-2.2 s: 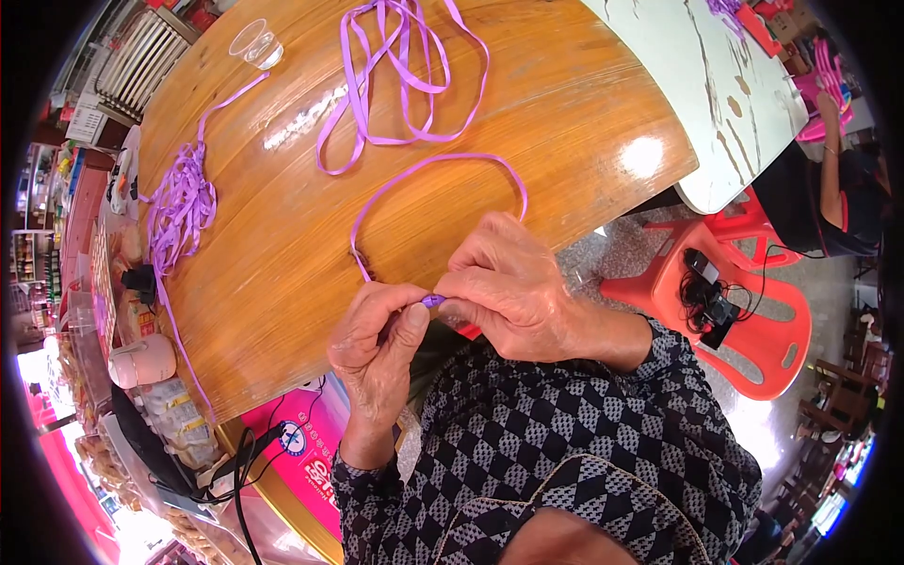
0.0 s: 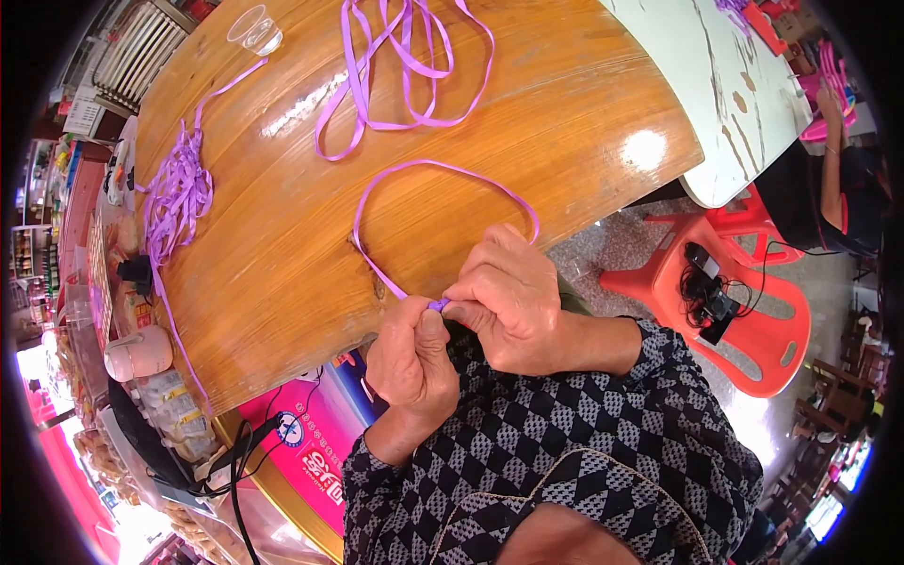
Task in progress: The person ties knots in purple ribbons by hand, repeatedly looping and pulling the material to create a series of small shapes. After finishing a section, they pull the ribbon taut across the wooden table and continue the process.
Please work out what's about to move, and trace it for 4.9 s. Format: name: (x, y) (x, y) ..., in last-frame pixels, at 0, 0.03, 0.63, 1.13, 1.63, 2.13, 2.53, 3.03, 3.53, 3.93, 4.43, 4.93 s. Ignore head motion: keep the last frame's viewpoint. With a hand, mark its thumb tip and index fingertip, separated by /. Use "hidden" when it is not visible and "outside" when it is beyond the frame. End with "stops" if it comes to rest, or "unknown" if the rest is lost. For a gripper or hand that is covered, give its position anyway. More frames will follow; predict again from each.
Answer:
knotted purple ribbon loop: (431, 162) (431, 162) (434, 159) (432, 162) (440, 159) (465, 159) (455, 149) (473, 150) (475, 150) (474, 150) (464, 140) (457, 143)
left hand: (433, 308)/(427, 297) (432, 309)/(427, 299) (414, 298)/(415, 283) (417, 292)/(426, 282) (419, 273)/(443, 309) (433, 242)/(450, 287) (414, 227)/(443, 282) (431, 235)/(438, 282) (435, 248)/(439, 274) (452, 248)/(452, 276) (420, 221)/(447, 243) (436, 243)/(452, 270)
right hand: (447, 310)/(462, 296) (448, 310)/(464, 296) (458, 295)/(444, 279) (471, 286)/(443, 269) (476, 300)/(455, 264) (473, 285)/(461, 254) (471, 256)/(470, 246) (466, 259)/(468, 248) (465, 265)/(476, 257) (470, 278)/(480, 262) (471, 233)/(472, 219) (473, 257)/(478, 244)

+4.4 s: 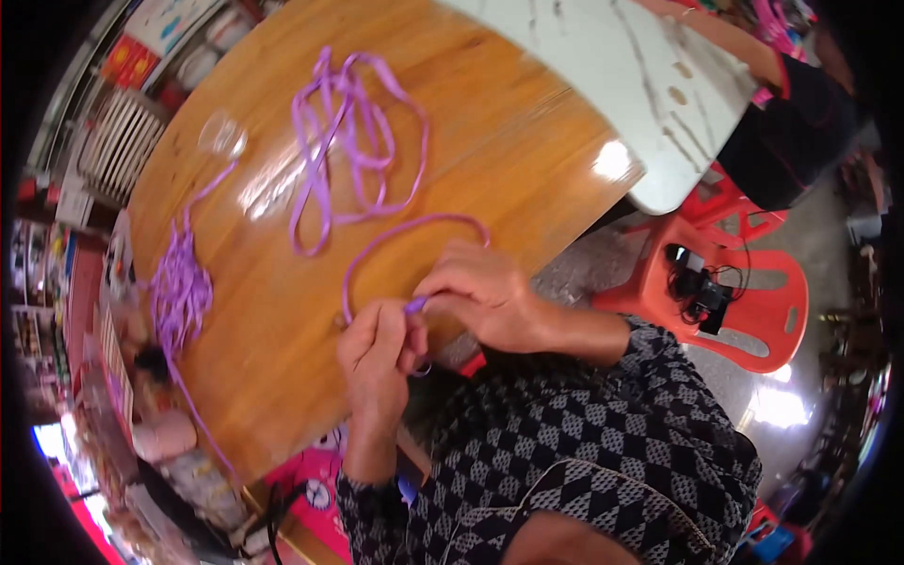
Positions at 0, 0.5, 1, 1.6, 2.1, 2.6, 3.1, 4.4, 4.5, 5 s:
left hand: (387, 301)/(414, 314) (401, 318)/(422, 337) (415, 320)/(419, 332) (383, 308)/(404, 324) (399, 325)/(406, 338) (383, 309)/(402, 328) (408, 331)/(394, 315) (427, 350)/(412, 340) (424, 345)/(411, 335) (412, 341)/(414, 343)
right hand: (432, 303)/(429, 291) (437, 323)/(436, 313) (448, 321)/(440, 310) (426, 319)/(419, 304) (433, 328)/(423, 317) (418, 325)/(410, 309) (420, 324)/(425, 314) (427, 356)/(441, 342) (425, 352)/(438, 337) (437, 361)/(440, 341)

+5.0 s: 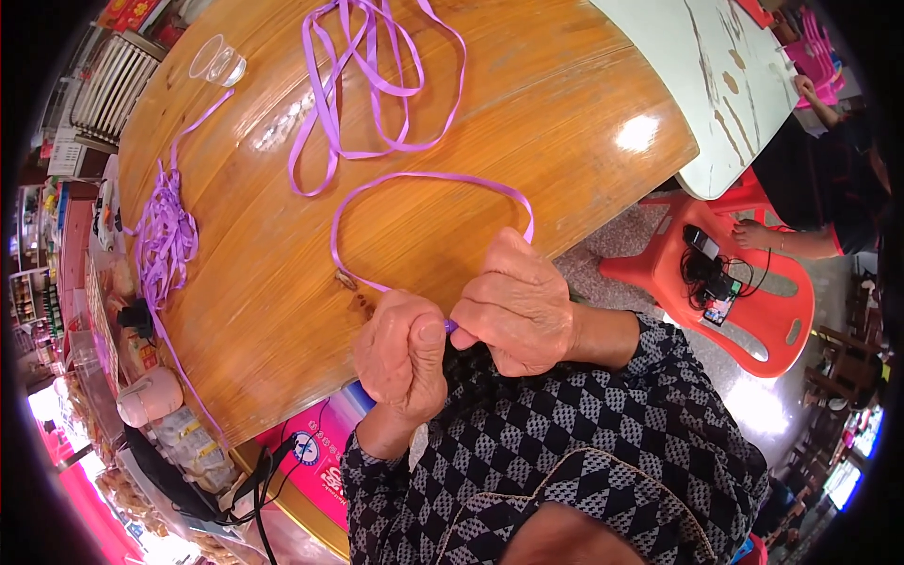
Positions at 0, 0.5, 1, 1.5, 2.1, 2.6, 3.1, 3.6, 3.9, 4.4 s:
knotted purple ribbon loop: (424, 174) (426, 172) (429, 171) (430, 175) (451, 170) (446, 167) (449, 164) (444, 164) (429, 166) (384, 206)
left hand: (433, 311)/(433, 310) (417, 296)/(422, 295) (417, 291)/(431, 299) (428, 291)/(437, 311) (430, 271)/(444, 300) (406, 284)/(419, 318) (408, 271)/(422, 310) (410, 252)/(433, 280) (416, 259)/(441, 293) (387, 265)/(398, 250)
right hand: (458, 333)/(466, 312) (445, 310)/(448, 289) (462, 296)/(461, 282) (458, 307)/(473, 296) (464, 294)/(479, 286) (452, 310)/(472, 295) (463, 329)/(472, 307) (452, 279)/(463, 271) (469, 280)/(475, 275) (426, 194)/(435, 184)

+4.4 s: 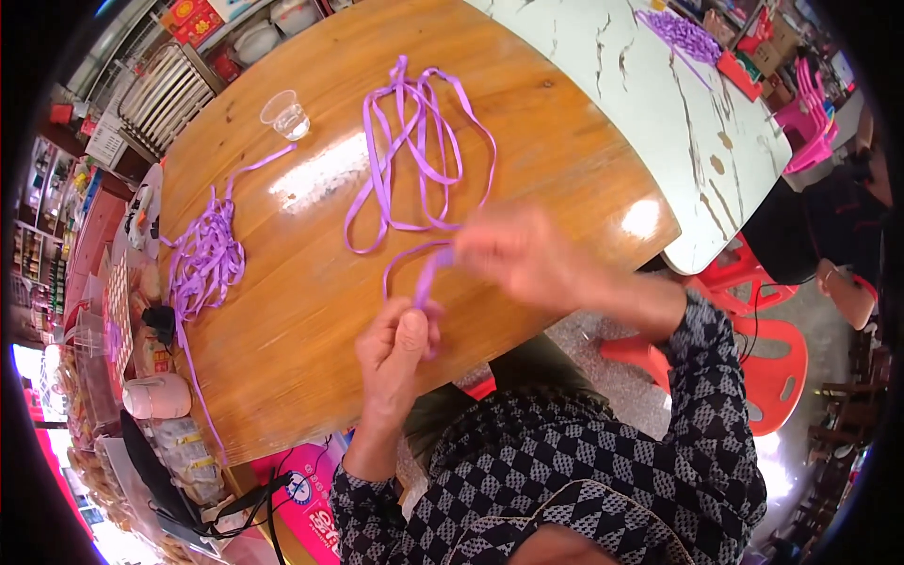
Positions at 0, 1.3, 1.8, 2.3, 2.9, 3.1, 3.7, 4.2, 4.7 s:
long purple ribbon: (251, 167) (251, 167) (275, 176) (268, 277) (379, 303) (350, 300) (389, 337) stops
left hand: (426, 314)/(432, 307) (238, 182)/(238, 170) (265, 188)/(263, 186) (358, 310)/(350, 311) (370, 329)/(377, 311) (371, 325)/(370, 286) (410, 340)/(408, 323) (407, 333)/(396, 322) (384, 328)/(381, 318)
right hand: (463, 263)/(470, 256) (508, 225)/(494, 222) (518, 229)/(507, 225) (402, 287)/(387, 266) (435, 274)/(436, 271) (428, 307)/(429, 295) (411, 327)/(414, 315) (404, 318)/(405, 311) (405, 334)/(400, 316)

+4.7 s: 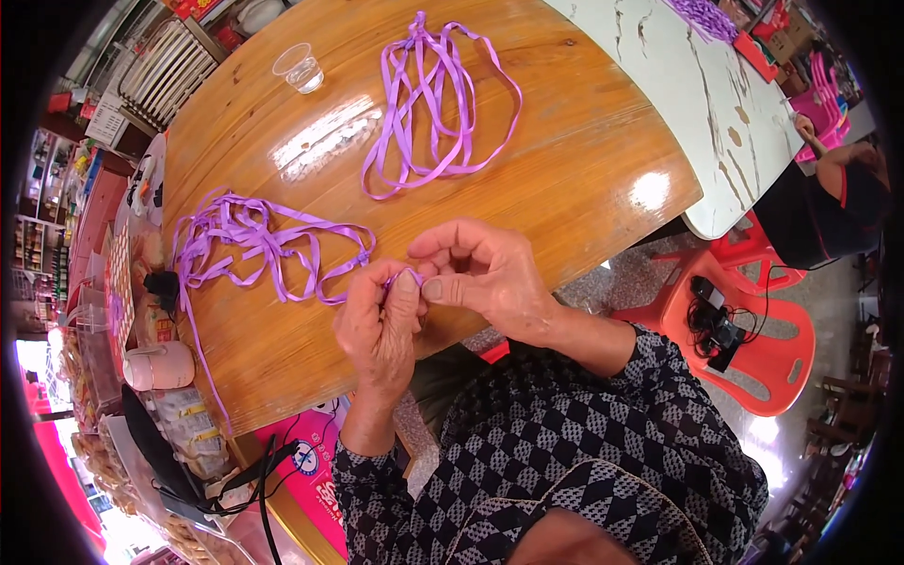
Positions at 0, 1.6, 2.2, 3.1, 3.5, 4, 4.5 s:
bunch of purple ribbon loops: (435, 107) (435, 107) (435, 107) (541, 67) (728, 62) stops
long purple ribbon: (410, 278) (394, 302) (406, 278) (381, 261) (390, 263) (416, 259) (444, 269)
left hand: (404, 274)/(400, 264) (319, 296)/(313, 274) (393, 278)/(391, 268) (373, 266)/(370, 262) (381, 266)/(381, 265) (407, 267)/(409, 260) (437, 274)/(432, 266)
right hand: (427, 279)/(421, 261) (459, 289)/(463, 282) (450, 207)/(463, 200) (548, 42)/(546, 40) (654, 27)/(652, 15) (450, 267)/(441, 238) (455, 284)/(437, 241)

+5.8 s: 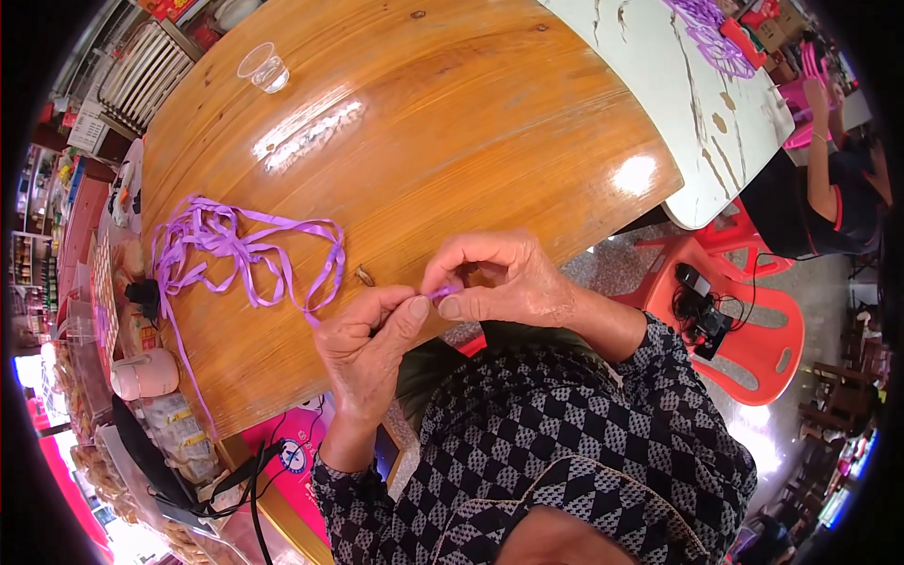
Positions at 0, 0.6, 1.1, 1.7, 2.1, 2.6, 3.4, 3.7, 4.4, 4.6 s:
long purple ribbon: (439, 294) (436, 299) (388, 273) (307, 234) (340, 251) (310, 307) (405, 291) (397, 294) (412, 287) (400, 294)
left hand: (420, 302)/(416, 297) (414, 316)/(405, 313) (356, 274)/(367, 281) (164, 305)/(170, 299) (246, 258)/(192, 247) (381, 277)/(399, 263) (411, 288)/(397, 277) (394, 289)/(394, 282) (384, 279)/(398, 275) (324, 269)/(345, 259)
right hand: (446, 315)/(431, 292) (472, 283)/(467, 273) (408, 324)/(375, 270) (424, 155)/(415, 152) (423, 228)/(419, 224) (454, 263)/(448, 249) (413, 269)/(410, 248) (411, 294)/(403, 265) (429, 286)/(431, 270) (436, 292)/(442, 280)

